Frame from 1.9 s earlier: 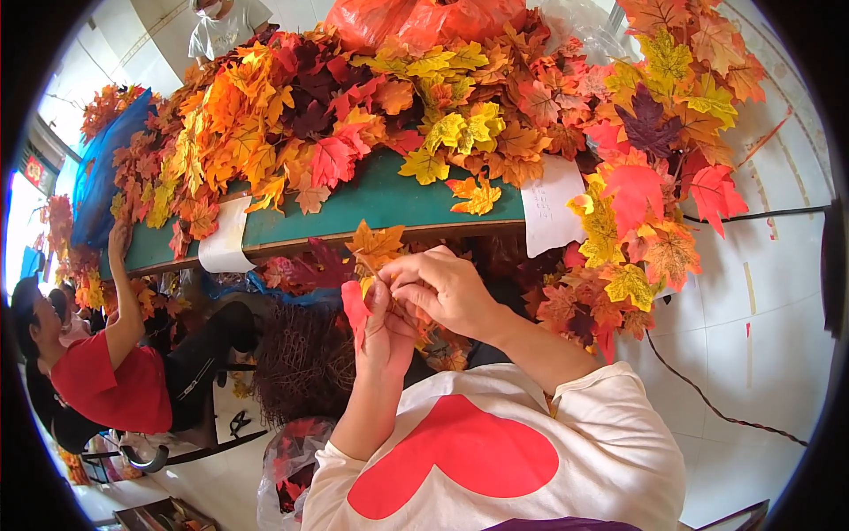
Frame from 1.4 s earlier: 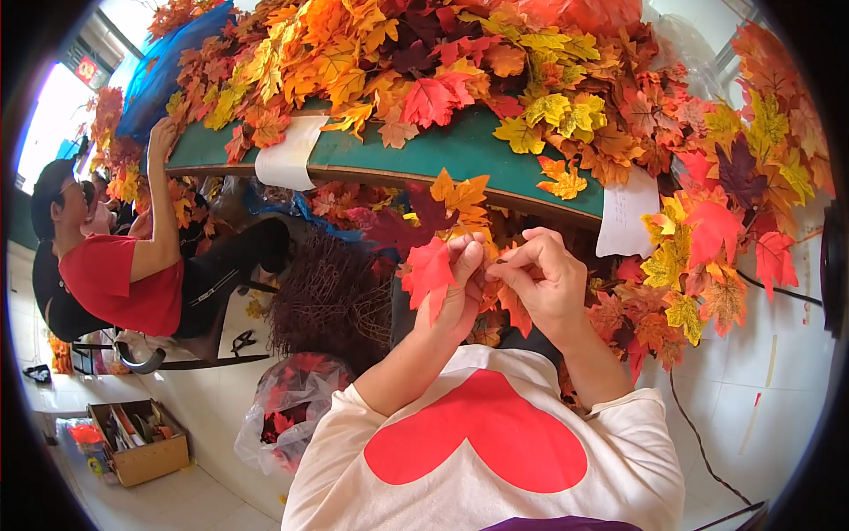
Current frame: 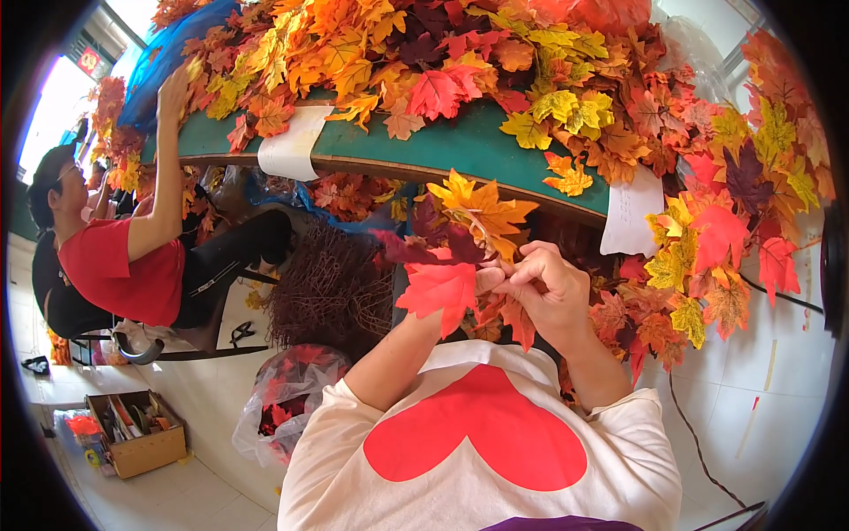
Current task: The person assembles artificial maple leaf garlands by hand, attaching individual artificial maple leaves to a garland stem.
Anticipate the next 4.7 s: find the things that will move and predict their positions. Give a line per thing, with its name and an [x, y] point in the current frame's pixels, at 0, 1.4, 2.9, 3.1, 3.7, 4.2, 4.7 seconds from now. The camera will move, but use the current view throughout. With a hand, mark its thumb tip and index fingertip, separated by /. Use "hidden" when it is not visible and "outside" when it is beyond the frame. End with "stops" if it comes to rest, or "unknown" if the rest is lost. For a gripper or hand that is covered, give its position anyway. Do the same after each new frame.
maple leaf garland stem: [464, 252] [424, 213] [437, 215] [438, 212] [447, 217] stops
bright red maple leaf: [438, 93] [438, 93] [438, 93] [438, 93] [506, 105] [434, 105] [434, 122]
left hand: [502, 277]/[501, 271] [437, 239]/[440, 234] [434, 221]/[446, 216] [437, 219]/[449, 215] [446, 226]/[457, 223] stops
right hand: [505, 280]/[522, 278] [433, 216]/[425, 198] [484, 16]/[493, 8] [493, 26]/[499, 21] [496, 65]/[507, 57] [424, 67]/[425, 59] [495, 57]/[497, 60]

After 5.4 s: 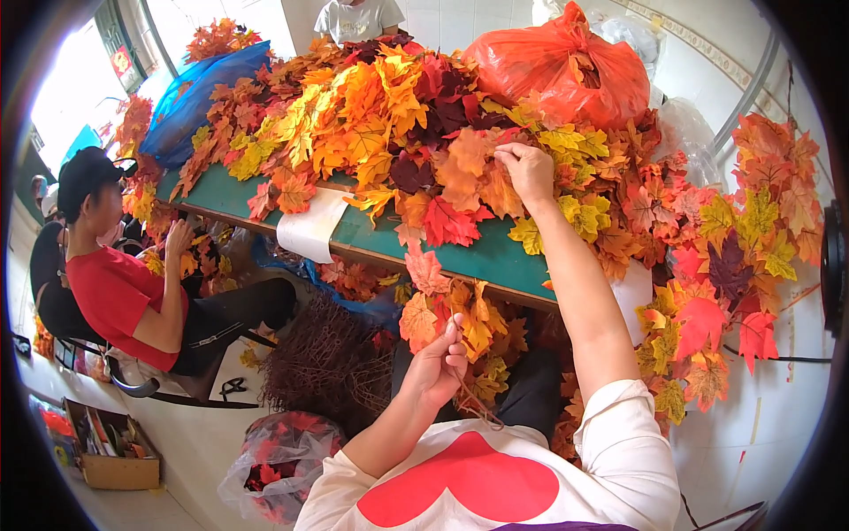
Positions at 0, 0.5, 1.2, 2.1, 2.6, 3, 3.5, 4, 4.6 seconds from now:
maple leaf garland stem: [448, 313] [440, 302] [451, 319] [466, 325] [467, 325] [472, 325] [484, 327] [483, 324] [483, 333]
peach-orange maple leaf: [468, 153] [486, 263] [507, 380] [509, 384] [509, 384] [507, 390] [508, 389] [522, 367] [493, 362]
left hand: [448, 325]/[458, 316] [441, 309]/[451, 302] [459, 328]/[472, 321] [479, 339]/[493, 334] [479, 339]/[493, 335] [487, 345]/[496, 340] [490, 354]/[499, 341] [478, 351]/[494, 345] [485, 387]/[502, 380]
right hand: [499, 154]/[502, 150] [521, 258]/[526, 255] [492, 350]/[494, 342] [504, 352]/[514, 344] [500, 355]/[512, 347] [504, 355]/[514, 345] [503, 353]/[514, 345] [504, 334]/[513, 331] [512, 318]/[519, 316]

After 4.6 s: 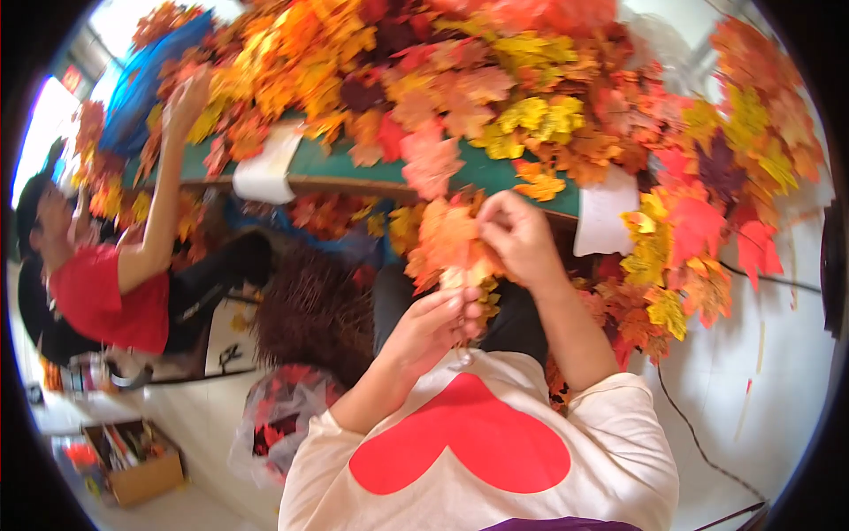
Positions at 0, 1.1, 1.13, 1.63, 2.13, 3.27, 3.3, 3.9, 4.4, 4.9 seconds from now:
maple leaf garland stem: [448, 243] [456, 243] [456, 243] [452, 238] [448, 240] [440, 239] [440, 239] [438, 240] [428, 233] [413, 239]
peach-orange maple leaf: [464, 273] [492, 227] [491, 227] [486, 229] [485, 232] [475, 237] [475, 237] [475, 233] [467, 220] [455, 224]
yellow veined maple leaf: hidden hidden hidden hidden hidden hidden hidden hidden [511, 87] [481, 309]
small yellow maple leaf: hidden hidden hidden [535, 109] [521, 113] [465, 92] stops
left hand: [459, 303]/[478, 294] [446, 256]/[464, 246] [446, 256]/[463, 247] [448, 257]/[457, 251] [449, 257]/[459, 255] [447, 258]/[456, 257] [446, 258]/[455, 257] [448, 258]/[457, 257] [435, 245]/[443, 238] [451, 263]/[456, 252]
right hand: [479, 223]/[486, 220] [481, 260]/[478, 245] [482, 259]/[478, 244] [531, 209]/[527, 197] [539, 104]/[544, 99] [502, 133]/[503, 132] [503, 129]/[504, 127] [498, 103]/[500, 100] [542, 95]/[546, 89] [480, 279]/[485, 271]

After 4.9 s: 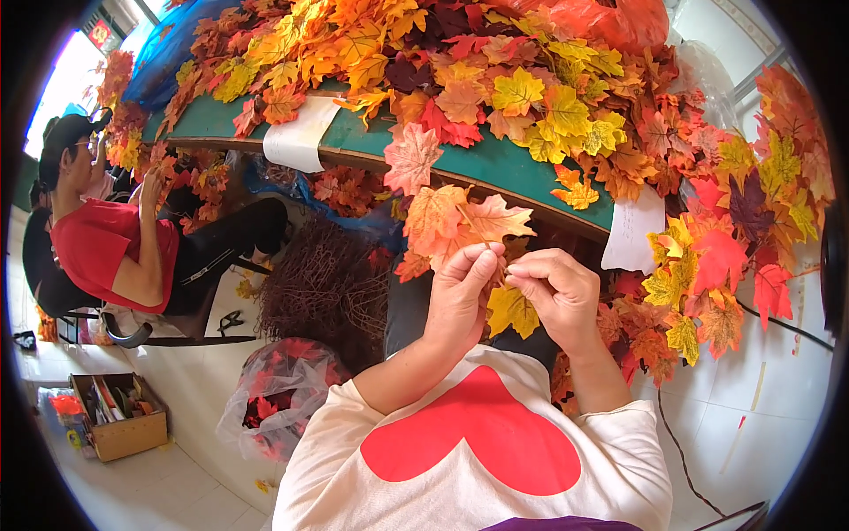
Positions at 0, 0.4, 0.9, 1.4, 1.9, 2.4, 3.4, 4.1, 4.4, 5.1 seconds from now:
maple leaf garland stem: [451, 228] [447, 235] [450, 233] [458, 237] [474, 237] [454, 240] [449, 230] [399, 242] [390, 243] [400, 247]
peach-orange maple leaf: [496, 219] [494, 220] [494, 223] [501, 224] [499, 229] hidden hidden [443, 241] [434, 248] [438, 246]
yellow veined maple leaf: [512, 309] [511, 315] [509, 318] [516, 314] [551, 279] [445, 237] [392, 207] [383, 257] [384, 265] [396, 261]
golden-orange maple leaf: [365, 104] [365, 104] [365, 104] [365, 104] [365, 104] [365, 104] [365, 104] [365, 104] [367, 104] [421, 62]
left hand: [487, 258]/[493, 248] [492, 263]/[495, 255] [496, 271]/[497, 265] [497, 267]/[505, 255] [502, 273]/[509, 256] [449, 274]/[451, 268] [416, 236]/[433, 230] [393, 280]/[409, 268] [392, 283]/[406, 277] [399, 281]/[412, 273]
right hand: [515, 278]/[521, 271] [518, 281]/[526, 276] [518, 276]/[527, 272] [516, 268]/[525, 262] [526, 230]/[520, 231] [473, 270]/[455, 242] [605, 158]/[598, 151] [431, 89]/[426, 86] [386, 95]/[379, 89] [434, 53]/[436, 46]

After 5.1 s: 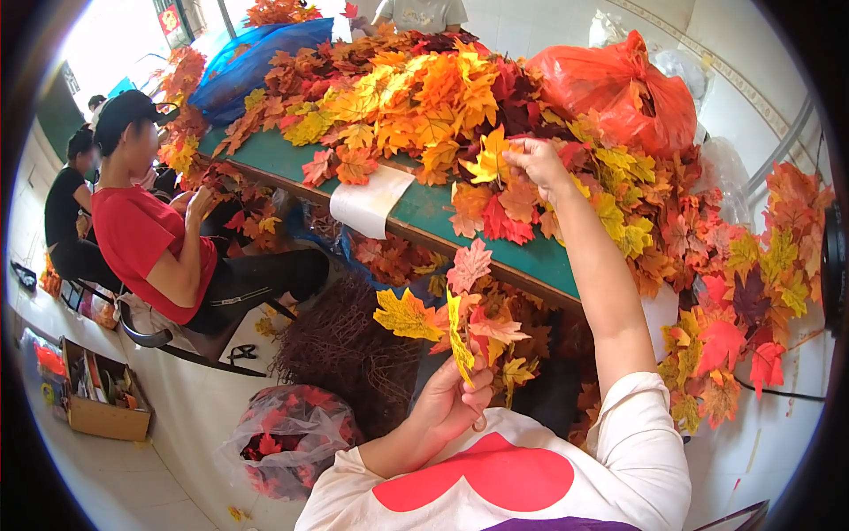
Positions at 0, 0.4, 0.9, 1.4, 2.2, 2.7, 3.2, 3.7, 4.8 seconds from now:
maple leaf garland stem: [464, 325] [458, 307] [478, 299] [492, 305] [502, 314] [501, 318] [502, 326] [507, 328] [521, 323]
yellow veined maple leaf: [459, 337] [442, 293] [485, 277] [512, 287] [533, 292] [538, 301] [551, 319] [560, 323] [541, 280]
golden-orange maple leaf: [491, 158] [511, 229] [521, 299] [549, 294] [557, 376] [558, 388] [568, 400] [568, 403] [570, 371]
left hand: [459, 354]/[472, 349] [452, 322]/[463, 311] [487, 310]/[497, 305] [505, 320]/[515, 313] [515, 324]/[517, 325] [520, 331]/[512, 332] [531, 337]/[521, 341] [531, 341]/[524, 341] [535, 359]/[540, 351]
right hand: [504, 152]/[505, 145] [527, 221]/[532, 211] [536, 307]/[538, 293] [536, 340]/[535, 327] [545, 342]/[547, 333] [546, 345]/[547, 340] [546, 349]/[552, 345] [547, 352]/[553, 344] [547, 326]/[545, 326]

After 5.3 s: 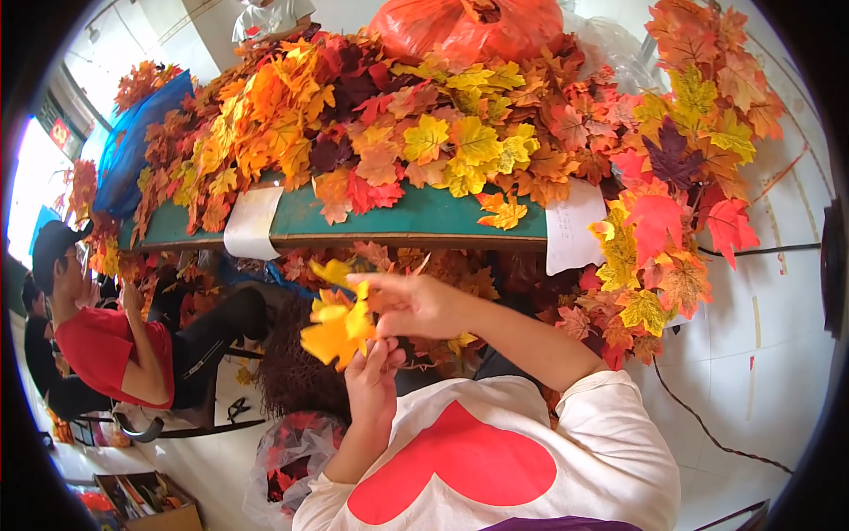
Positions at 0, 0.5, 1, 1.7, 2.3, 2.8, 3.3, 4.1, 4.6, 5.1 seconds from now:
maple leaf garland stem: [369, 312] [387, 308] [386, 285] [393, 287] [392, 288] [395, 289] [396, 285] [394, 285] [375, 266] [368, 290]
yellow veined maple leaf: [336, 275] [416, 324] [414, 301] [425, 301] [429, 302] [431, 301] [432, 298] [435, 297] [416, 264] [384, 250]
golden-orange maple leaf: [337, 333] [346, 299] [339, 271] [351, 274] [350, 277] [351, 277] [350, 275] [350, 277] [337, 255] [337, 280]
orange-red maple leaf: hidden hidden hidden hidden hidden hidden [570, 61] [560, 63] [438, 155] [411, 327]
left hand: [378, 344]/[382, 336] [389, 326]/[396, 317] [383, 303]/[391, 290] [389, 304]/[398, 290] [390, 302]/[397, 293] [393, 303]/[400, 294] [391, 302]/[400, 292] [394, 301]/[401, 290] [384, 272]/[389, 257] [398, 288]/[400, 274]
right hand: [376, 327]/[353, 281] [414, 238]/[401, 229] [578, 113]/[580, 113] [589, 64]/[586, 61] [562, 100]/[565, 101] [568, 107]/[567, 103] [594, 65]/[592, 60] [588, 49]/[582, 39] [475, 129]/[461, 120] [409, 282]/[403, 267]

